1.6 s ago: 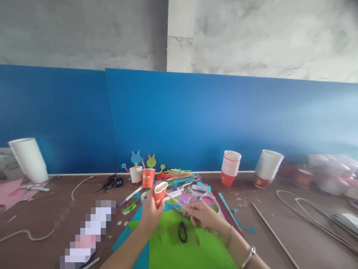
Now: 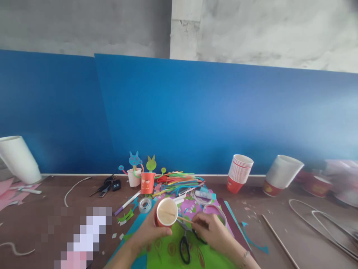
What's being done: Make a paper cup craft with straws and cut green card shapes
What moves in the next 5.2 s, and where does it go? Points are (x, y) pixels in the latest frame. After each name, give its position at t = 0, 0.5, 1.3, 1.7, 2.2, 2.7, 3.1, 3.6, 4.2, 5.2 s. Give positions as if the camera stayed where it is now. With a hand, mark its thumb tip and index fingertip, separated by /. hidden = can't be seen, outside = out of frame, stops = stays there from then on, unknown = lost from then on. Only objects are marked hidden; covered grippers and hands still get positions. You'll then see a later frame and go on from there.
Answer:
thin wooden stick: (187, 221) (187, 214) (188, 221) (180, 234) (174, 233) (172, 235) stops
left hand: (172, 233)/(170, 200) (172, 231)/(170, 198) (171, 234)/(170, 200) (172, 219)/(166, 199) (171, 222)/(168, 201) (173, 222)/(170, 206) stops
right hand: (190, 225)/(192, 230) (193, 219)/(198, 232) (192, 229)/(194, 239) (175, 240)/(177, 246) (168, 242)/(170, 251) (166, 246)/(170, 253) (167, 246)/(169, 252) (167, 246)/(170, 252) (166, 246)/(168, 252) (166, 243)/(168, 250)

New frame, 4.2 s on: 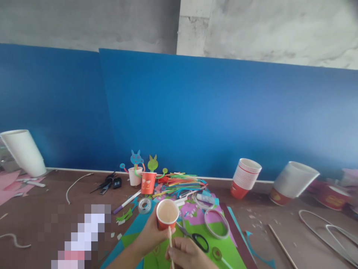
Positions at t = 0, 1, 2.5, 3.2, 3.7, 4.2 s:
red paper cup: (167, 215) (167, 215) (162, 208) (165, 212) (170, 217) (171, 221)
thin wooden stick: (171, 247) (171, 248) (179, 250) (200, 215) stops
large black-handled scissors: (190, 237) (190, 237) (190, 237) (188, 239) (185, 229) (183, 233)
left hand: (173, 229)/(171, 205) (173, 228)/(172, 208) (170, 216)/(165, 199) (171, 221)/(165, 202) (177, 229)/(172, 205) (179, 234)/(174, 207)
right hand: (164, 252)/(167, 257) (165, 249)/(166, 255) (186, 266)/outside (199, 246)/(186, 218) (194, 233)/(178, 208) (192, 236)/(176, 216)

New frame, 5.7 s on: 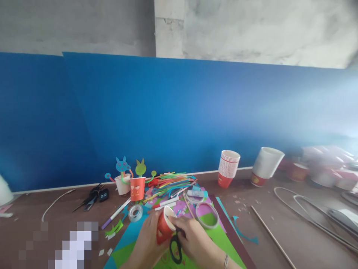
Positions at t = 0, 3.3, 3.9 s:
red paper cup: (166, 225) (155, 212) (156, 213)
thin wooden stick: (191, 212) (199, 227) (201, 227)
left hand: (169, 232)/(167, 211) (158, 217)/(149, 203) (161, 220)/(151, 204)
right hand: (182, 235)/(165, 221) (197, 217)/(191, 218) (198, 213)/(196, 212)

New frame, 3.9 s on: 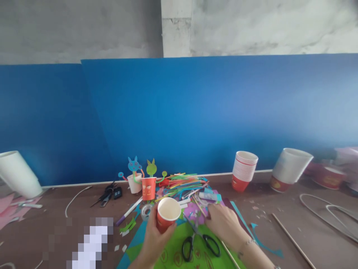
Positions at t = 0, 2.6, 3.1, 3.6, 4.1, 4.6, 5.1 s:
red paper cup: (168, 214) hidden (169, 215) (170, 216) (177, 231) (180, 228) (189, 234)
thin wooden stick: (215, 232) (192, 243) (191, 229) (189, 233) (182, 221) (182, 223) (188, 227)
right hand: (211, 218)/(209, 216) (189, 239)/(190, 241) (189, 227)/(192, 234) (190, 229)/(193, 236) (188, 227)/(191, 238) (186, 231)/(201, 257) (188, 206)/(191, 216)

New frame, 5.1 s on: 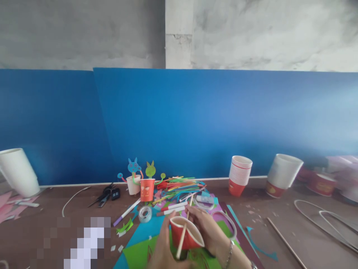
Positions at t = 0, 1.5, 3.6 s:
red paper cup: (185, 233) (172, 222) (174, 227)
thin wooden stick: (185, 226) (179, 225) (177, 227)
left hand: (189, 262)/(174, 215) (179, 231)/(167, 209) (182, 240)/(176, 215)
right hand: (185, 205)/(188, 215) (188, 238)/(180, 230) (197, 220)/(192, 218)

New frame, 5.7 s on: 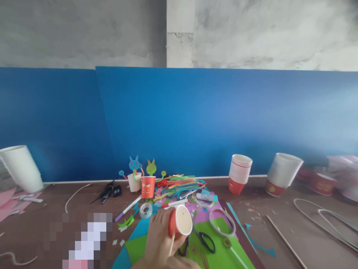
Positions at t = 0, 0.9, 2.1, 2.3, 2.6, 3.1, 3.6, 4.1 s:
red paper cup: (180, 223) hidden (168, 221) (170, 225) (162, 211) (160, 209) (157, 207) (157, 206)
thin wooden stick: hidden (193, 211) (192, 214) (192, 219) (204, 212) stops
large black-handled scissors: (195, 235) (195, 235) (195, 235) (195, 235) (195, 235) (185, 236) (183, 237) (173, 239)

